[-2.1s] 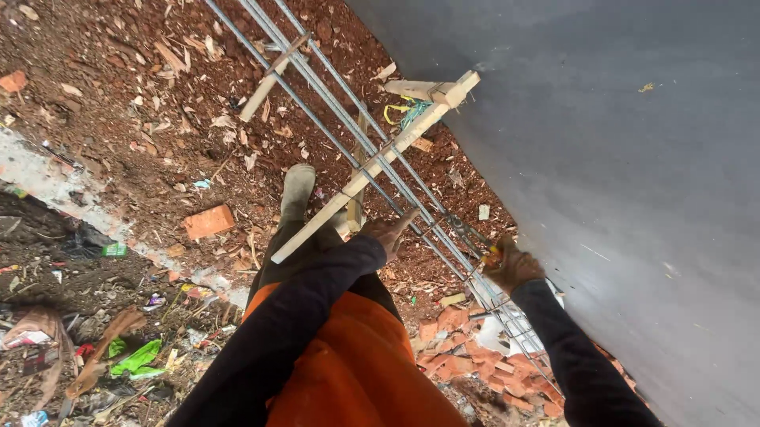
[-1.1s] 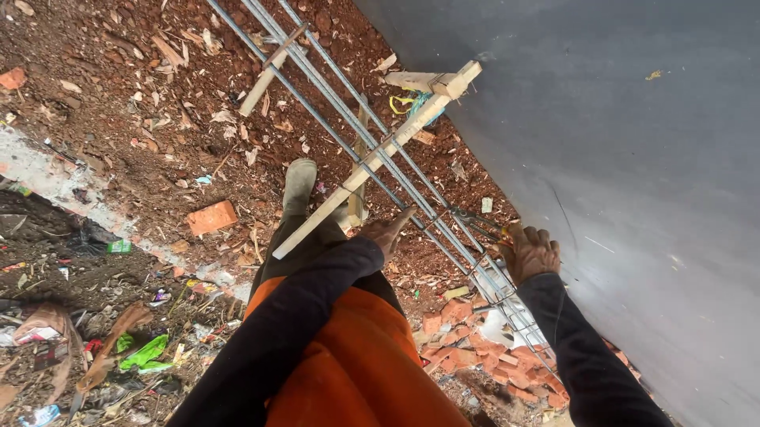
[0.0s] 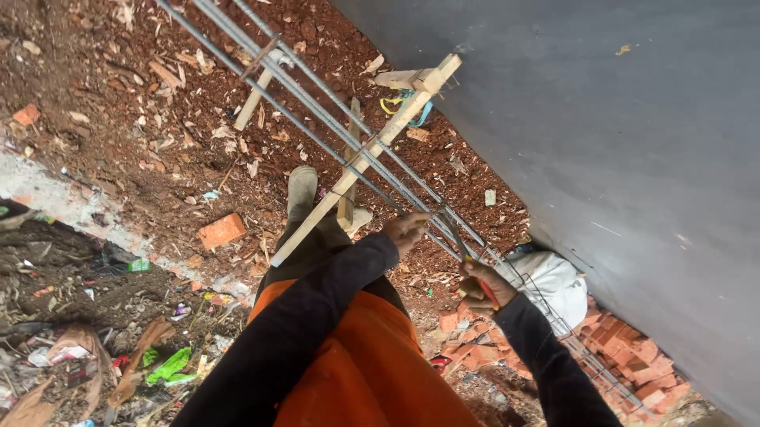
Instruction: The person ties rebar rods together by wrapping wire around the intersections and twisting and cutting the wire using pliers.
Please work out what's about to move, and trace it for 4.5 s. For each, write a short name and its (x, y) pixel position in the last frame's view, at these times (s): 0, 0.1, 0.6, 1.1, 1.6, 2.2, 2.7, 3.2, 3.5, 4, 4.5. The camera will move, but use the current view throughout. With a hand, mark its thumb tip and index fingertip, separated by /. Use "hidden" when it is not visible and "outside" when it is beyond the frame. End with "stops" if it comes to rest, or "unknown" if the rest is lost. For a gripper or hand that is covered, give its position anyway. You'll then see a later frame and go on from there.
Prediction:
pliers with orange-red handles: (467, 257) (457, 267) (430, 261) (433, 184) (472, 188) stops
left hand: (421, 232)/(428, 216) (425, 226)/(433, 211) (405, 219)/(400, 221) (414, 208)/(417, 210) (467, 243)/(467, 237) (453, 247)/(447, 236) (458, 246)/(454, 229) (450, 245)/(452, 241) (454, 246)/(456, 244) (449, 245)/(467, 238) (473, 243)/(487, 245)
right hand: (472, 265)/(469, 280) (464, 271)/(457, 285) (422, 282)/(416, 268) (416, 207)/(425, 199) (472, 257)/(465, 252) (474, 262)/(472, 267) (474, 252)/(470, 257) (469, 252)/(472, 262) (476, 258)/(473, 265) (475, 262)/(469, 263) (471, 260)/(468, 258)

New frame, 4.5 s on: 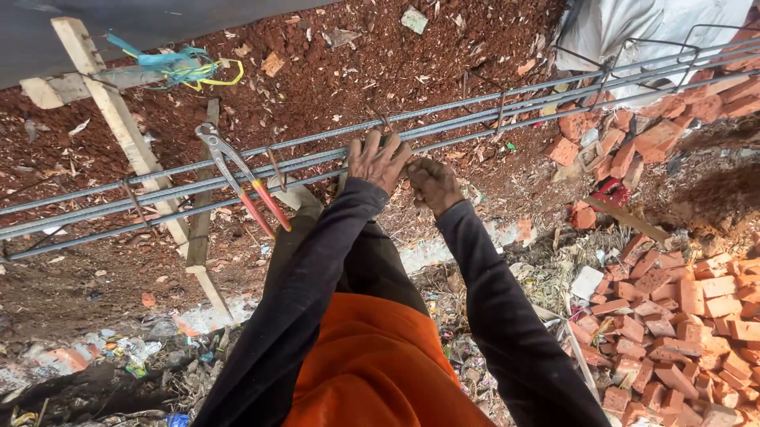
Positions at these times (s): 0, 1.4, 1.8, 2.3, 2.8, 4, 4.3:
thin tie wire: (410, 170) (399, 160) (406, 172) (403, 155) (417, 159) (384, 178) (388, 166)
left hand: (389, 162)/(405, 145) (392, 158)/(391, 147) (385, 162)/(388, 147) (389, 162)/(398, 141) (386, 168)/(398, 147) (380, 160)/(395, 135) (388, 153)/(400, 123)
right hand: (413, 174)/(407, 176) (429, 142)/(405, 147) (412, 171)/(410, 170) (425, 149)/(433, 145) (413, 154)/(423, 143) (388, 169)/(404, 157) (406, 151)/(397, 152)

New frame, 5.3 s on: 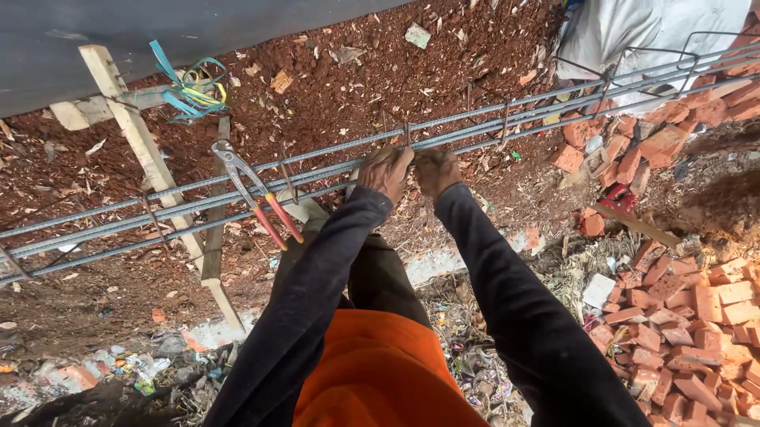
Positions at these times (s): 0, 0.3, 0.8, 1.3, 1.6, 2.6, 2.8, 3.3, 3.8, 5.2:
pliers with orange-red handles: (256, 193) (256, 193) (256, 193) (256, 193) (256, 193) (271, 215) (292, 238) (441, 265) (438, 236) (433, 233)
thin tie wire: (413, 160) (411, 170) (413, 175) (416, 172) (422, 174) (414, 185) (411, 224) (411, 224) (411, 224) hidden
left hand: (394, 165)/(405, 157) (393, 169)/(406, 157) (396, 172)/(407, 156) (395, 166)/(414, 149) (332, 179)/(333, 152) (272, 192)/(229, 179) (290, 212)/(272, 202) (383, 173)/(382, 161) (405, 146)/(403, 134) (402, 144)/(398, 135)
right hand: (422, 152)/(414, 154) (422, 173)/(412, 173) (415, 187)/(413, 182) (405, 173)/(413, 175) (418, 166)/(410, 174) (425, 181)/(415, 189) (398, 233)/(398, 234) (425, 280)/(421, 267) (428, 251)/(422, 228) (446, 237)/(426, 258)

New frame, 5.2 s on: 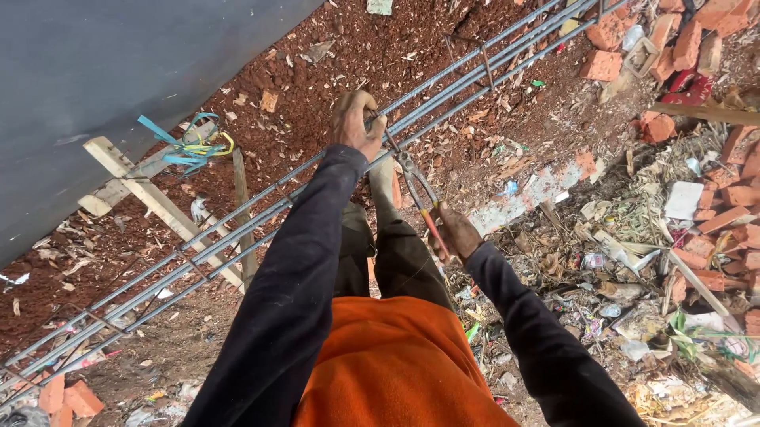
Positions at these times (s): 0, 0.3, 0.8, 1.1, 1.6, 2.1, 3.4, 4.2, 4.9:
pliers with orange-red handles: (423, 202) (424, 202) (426, 198) (419, 201) (420, 202) (426, 197) (439, 196) (435, 185) (440, 184)
thin tie wire: hidden hidden (398, 190) (399, 197) (416, 274) hidden hidden hidden hidden
left hand: (380, 119)/(372, 110) (392, 174)/(388, 170) (402, 175)/(411, 179) (421, 167)/(420, 174) (422, 169)/(422, 173) (427, 162)/(419, 170) (442, 165)/(439, 164) (431, 159)/(431, 152) (424, 161)/(422, 148)
right hand: (447, 203)/(432, 228) (445, 205)/(429, 226) (444, 207)/(435, 224) (437, 202)/(427, 231) (445, 215)/(428, 240) (446, 220)/(444, 233) (455, 214)/(441, 226) (457, 206)/(456, 209) (450, 210)/(454, 212)

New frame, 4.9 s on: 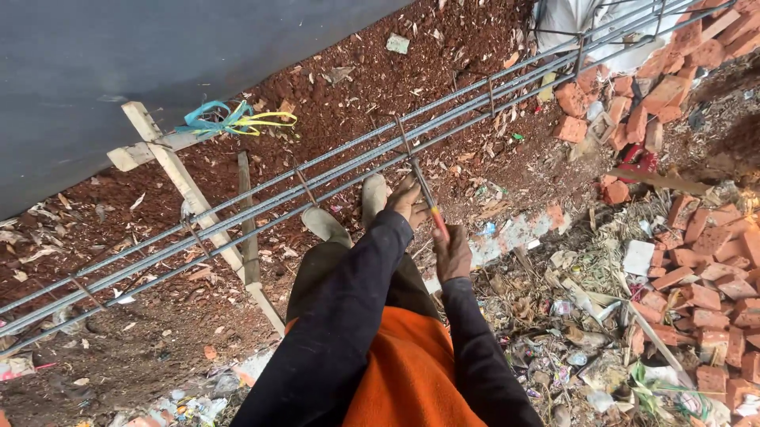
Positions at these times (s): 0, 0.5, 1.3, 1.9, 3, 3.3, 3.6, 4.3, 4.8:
pliers with orange-red handles: (431, 205) (431, 205) (336, 242) outside outside outside outside outside outside
thin tie wire: hidden hidden (409, 255) hidden (239, 423) outside (349, 382) (283, 308) (318, 263)
left hand: (419, 183)/(415, 172) (425, 186)/(426, 180) (305, 189)/(328, 196) outside/(29, 302) outside outside outside outside outside
right hand: (441, 228)/(442, 232) (430, 234)/(449, 229) (416, 257)/(413, 248) (322, 317)/(332, 318) outside outside (357, 406)/(365, 392) (293, 323)/(306, 305) (371, 298)/(376, 274)

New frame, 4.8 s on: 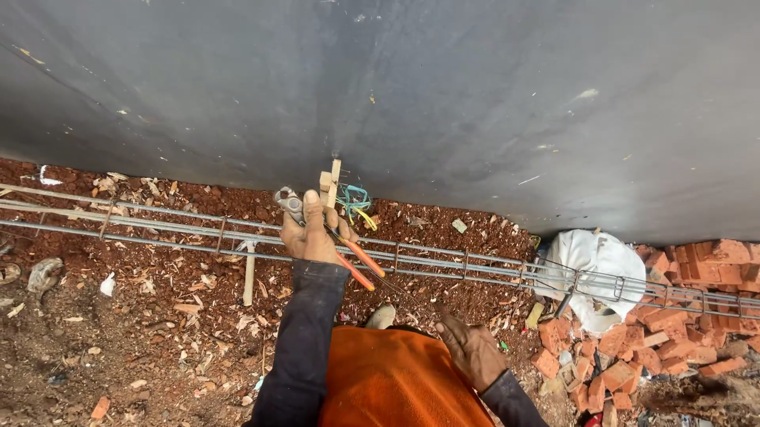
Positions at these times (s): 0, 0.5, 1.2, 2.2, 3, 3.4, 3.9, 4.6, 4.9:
pliers with orange-red handles: (329, 236) (378, 261) (395, 288) (329, 255) (337, 250) stops
thin tie wire: (410, 292) (396, 260) (431, 268) (501, 305) (475, 287) (492, 272) (484, 280) (465, 274) (454, 257)
left hand: (308, 193)/(316, 208) (376, 228)/(382, 227) (419, 262)/(403, 249) (345, 226)/(321, 211) (429, 259)/(423, 254) (489, 257)/(488, 261) (473, 268)/(476, 279) (457, 273)/(452, 275) (441, 272)/(435, 266)
right hand: (441, 326)/(438, 321) (399, 270)/(406, 266) (430, 269)/(429, 283) (498, 307)/(496, 315) (482, 291)/(480, 298) (499, 280)/(499, 281) (490, 288)/(476, 299) (476, 272)/(475, 276) (470, 244)/(467, 245)

